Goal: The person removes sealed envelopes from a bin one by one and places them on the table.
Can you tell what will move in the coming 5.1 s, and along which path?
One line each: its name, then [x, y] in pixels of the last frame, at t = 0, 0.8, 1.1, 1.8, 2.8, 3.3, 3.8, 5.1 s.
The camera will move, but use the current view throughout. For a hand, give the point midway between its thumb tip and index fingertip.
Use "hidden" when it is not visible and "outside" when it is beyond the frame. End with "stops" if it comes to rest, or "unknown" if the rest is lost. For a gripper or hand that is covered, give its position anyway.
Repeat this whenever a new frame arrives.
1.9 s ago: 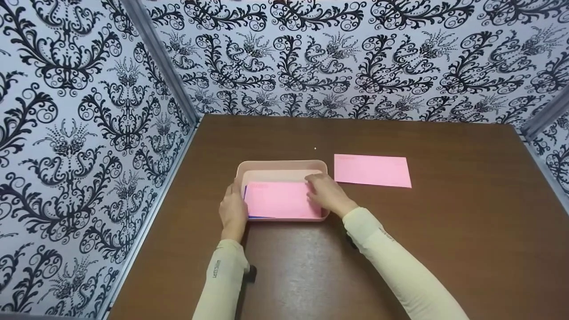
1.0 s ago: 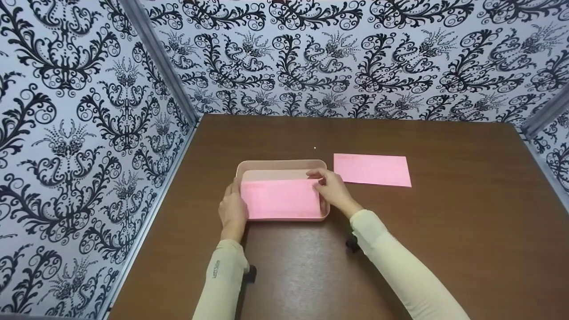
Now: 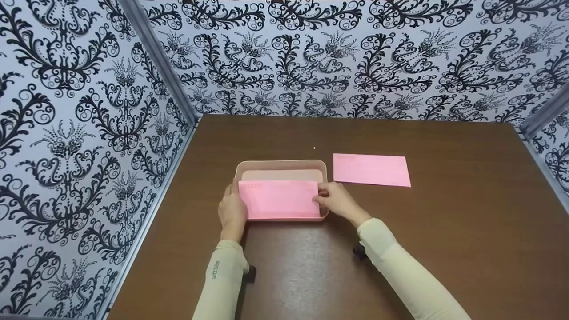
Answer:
pink envelope: [279, 200] [284, 193] [285, 190] [296, 179] [305, 177] [314, 176] [322, 178] [343, 172]
right hand: [315, 201] [322, 197] [324, 195] [336, 189] [348, 189] [357, 191] [363, 192] [384, 185]

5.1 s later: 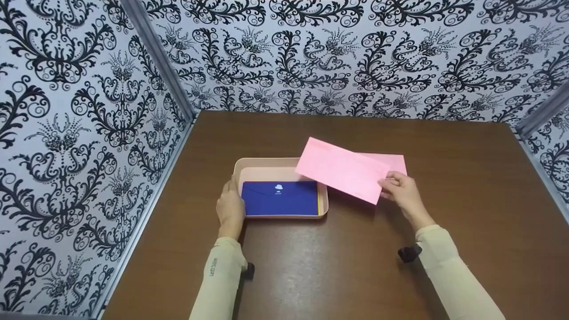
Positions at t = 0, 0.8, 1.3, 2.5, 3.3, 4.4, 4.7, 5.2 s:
pink envelope: [342, 170] [364, 168] [373, 171] [375, 185] [373, 197] [373, 202] stops
right hand: [382, 183] [403, 181] [413, 184] [414, 194] [410, 200] stops

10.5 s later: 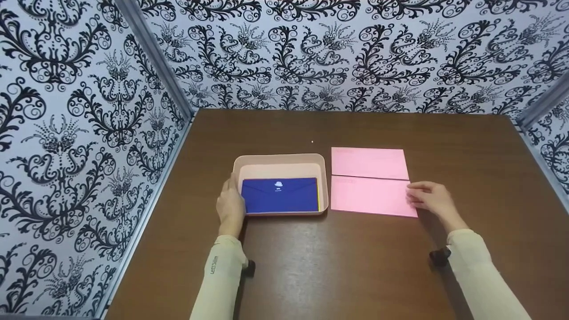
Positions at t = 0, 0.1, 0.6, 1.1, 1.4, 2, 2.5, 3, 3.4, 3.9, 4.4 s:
right hand: [410, 192] [409, 192] [404, 191] [398, 190] [393, 190] [385, 191] [381, 191] [379, 190] [377, 189] [374, 189] [372, 188]

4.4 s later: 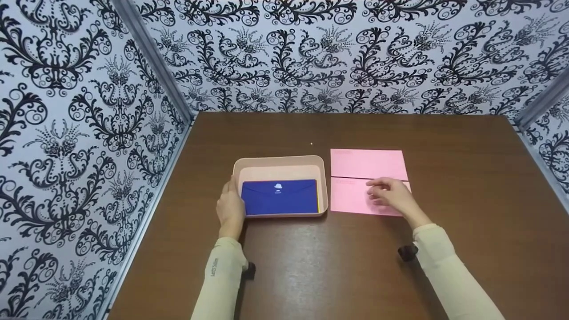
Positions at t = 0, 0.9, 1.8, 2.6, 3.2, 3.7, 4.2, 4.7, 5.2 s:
right hand: [371, 190] [364, 190] [353, 187] [342, 187] [335, 188] [331, 187] [325, 187] [319, 188] [313, 179]

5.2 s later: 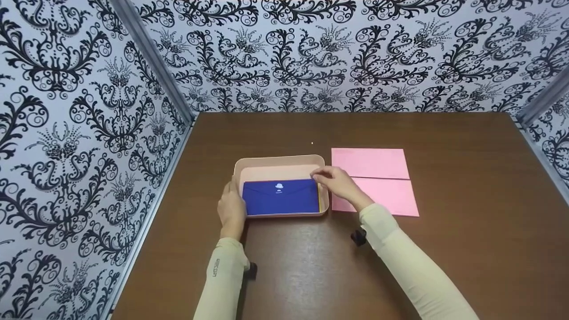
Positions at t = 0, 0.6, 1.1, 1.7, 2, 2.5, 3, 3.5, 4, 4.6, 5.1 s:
right hand: [314, 179] [311, 173] [308, 172] [305, 181] [303, 181] [304, 180] [302, 180] [303, 178] [307, 177] [313, 185] [311, 194]

